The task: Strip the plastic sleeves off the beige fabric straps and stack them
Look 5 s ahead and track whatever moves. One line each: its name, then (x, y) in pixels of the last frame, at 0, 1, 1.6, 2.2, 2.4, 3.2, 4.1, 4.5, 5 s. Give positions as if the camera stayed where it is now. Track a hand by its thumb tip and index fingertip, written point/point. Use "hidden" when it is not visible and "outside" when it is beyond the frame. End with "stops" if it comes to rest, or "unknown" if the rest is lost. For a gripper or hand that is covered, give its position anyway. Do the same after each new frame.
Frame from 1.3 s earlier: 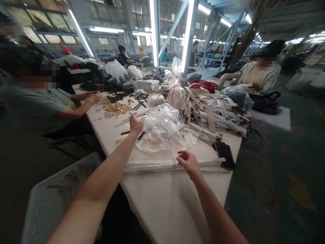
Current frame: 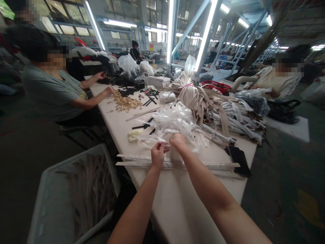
beige fabric strap: hidden (187, 155) (184, 172) (184, 169) (187, 171) (182, 168) (181, 151) (180, 139) (181, 138)
clear plastic sleeve: (164, 145) (165, 148) (166, 141) (172, 143) (170, 142) (172, 143) (174, 135) (174, 130) (173, 128)
left hand: (164, 142)/(165, 144) (164, 145)/(164, 146) (169, 142)/(170, 145) (177, 147)/(177, 149) (174, 143)/(173, 146) (176, 142)/(175, 146) (177, 136)/(179, 143) (182, 137)/(184, 144) (182, 135)/(185, 142)
right hand: (171, 140)/(173, 140) (204, 156)/(203, 149) (174, 149)/(173, 151) (179, 144)/(178, 151) (182, 147)/(177, 151) (178, 152)/(176, 156) (179, 153)/(178, 157) (182, 145)/(181, 154) (183, 144)/(182, 152)

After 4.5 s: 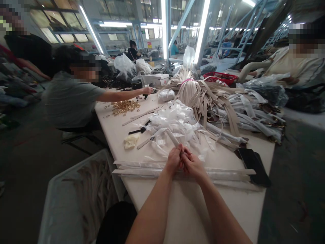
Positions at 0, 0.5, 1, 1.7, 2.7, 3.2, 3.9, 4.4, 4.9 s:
beige fabric strap: (179, 147) (180, 147) (180, 152) (181, 155) (180, 161) (174, 164) (170, 157) (175, 154) (178, 153)
clear plastic sleeve: (171, 137) (170, 134) (170, 140) (166, 143) (163, 150) (158, 154) (158, 151) (165, 148) (168, 146)
left hand: (180, 145)/(184, 153) (181, 143)/(184, 152) (181, 148)/(186, 152) (184, 151)/(189, 160) (177, 150)/(181, 158) (171, 154)/(178, 159) (172, 151)/(180, 159) (179, 151)/(191, 159) (173, 139)/(181, 142)
right hand: (181, 155)/(181, 166) (182, 154)/(182, 163) (181, 156)/(181, 165) (182, 160)/(183, 170) (182, 166)/(181, 172) (178, 170)/(180, 177) (176, 169)/(178, 177) (181, 163)/(183, 173) (189, 162)/(188, 168)

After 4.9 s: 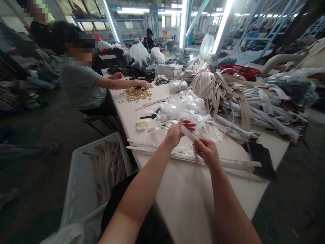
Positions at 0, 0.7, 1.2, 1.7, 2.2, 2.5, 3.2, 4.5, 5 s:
beige fabric strap: (186, 132) (179, 123) (177, 133) (175, 129) (175, 129) (174, 129) (172, 131) (184, 153) (184, 153)
clear plastic sleeve: (178, 125) (175, 121) (172, 128) (172, 126) (170, 126) (169, 126) (170, 130) (182, 154) (183, 153)
clear plastic sleeve: hidden (194, 159) (194, 159) (194, 159) (194, 159) (194, 159) (194, 159) (194, 159) (276, 143)
left hand: (183, 119)/(190, 123) (148, 98)/(152, 100) (182, 133)/(187, 137) (182, 132)/(185, 137) (183, 132)/(186, 137) (184, 132)/(188, 136) (194, 139)/(201, 140) (177, 161)/(182, 149) (179, 161)/(183, 151)
right hand: (196, 140)/(194, 147) (205, 138)/(203, 144) (189, 142)/(189, 150) (189, 145)/(189, 151) (191, 145)/(189, 150) (193, 146)/(193, 151) (197, 150)/(193, 147) (234, 166)/(231, 159) (264, 136)/(262, 136)

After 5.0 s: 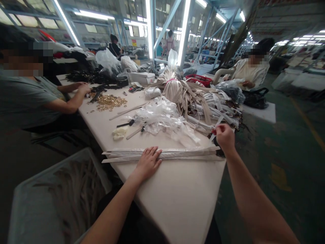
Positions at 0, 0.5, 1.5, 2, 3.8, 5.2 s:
clear plastic sleeve: (216, 129) (189, 88) (160, 143) (163, 156) (155, 148) (158, 159)
left hand: (160, 160)/(162, 151) (162, 159)/(161, 149) (158, 139)/(158, 140) (156, 136)/(159, 138) (145, 142)/(142, 146) (163, 154)/(160, 155)
right hand: (215, 127)/(214, 127) (183, 106)/(182, 104) (162, 147)/(163, 141) (159, 151)/(162, 154) (170, 144)/(167, 139) (164, 149)/(160, 149)

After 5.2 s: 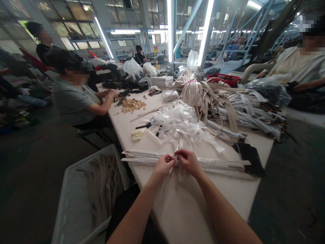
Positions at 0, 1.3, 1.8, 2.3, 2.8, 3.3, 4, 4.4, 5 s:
clear plastic sleeve: (172, 166) (175, 164) (172, 156) (172, 145) (180, 139) (186, 143) (176, 139) (175, 137) (171, 134)
beige fabric strap: (181, 147) (185, 162) (184, 164) (192, 138) (193, 137) (197, 139) (189, 137) (183, 141) (179, 140)
left hand: (177, 161)/(174, 161) (182, 167)/(179, 165) (177, 160)/(177, 158) (173, 138)/(173, 138) (178, 141)/(178, 142) (187, 137)/(187, 140) (176, 135)/(176, 137) stops
right hand: (179, 156)/(175, 155) (183, 156)/(181, 155) (181, 157)/(180, 152) (192, 143)/(189, 146) (184, 140)/(186, 142) (188, 138)/(187, 140) (188, 138)/(185, 141) (183, 144)/(182, 151) (182, 144)/(181, 150)

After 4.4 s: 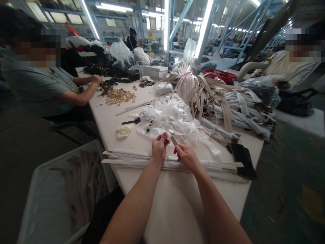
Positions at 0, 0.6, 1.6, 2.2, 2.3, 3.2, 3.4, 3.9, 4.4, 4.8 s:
clear plastic sleeve: (167, 138) (162, 135) (165, 129) (163, 130) (161, 129) (161, 113) (171, 121) (168, 124) (166, 126) (155, 120)
beige fabric strap: (176, 143) (171, 142) (171, 136) (170, 135) (169, 135) (172, 130) (176, 131) (174, 132) (173, 135) (170, 134)
left hand: (166, 134)/(166, 137) (166, 134)/(166, 137) (174, 139)/(173, 143) (178, 144)/(177, 146) (177, 145)/(177, 146) (164, 110)/(163, 110) (173, 118)/(171, 116) (172, 122)/(175, 126) (170, 124)/(171, 125) (140, 100)/(143, 101)
right hand: (175, 147)/(175, 154) (174, 147)/(173, 153) (177, 144)/(175, 150) (177, 143)/(179, 143) (177, 143)/(178, 143) (181, 142)/(180, 144) (181, 142)/(180, 144) (180, 143)/(177, 144) (179, 144)/(175, 148) (180, 146)/(178, 153)

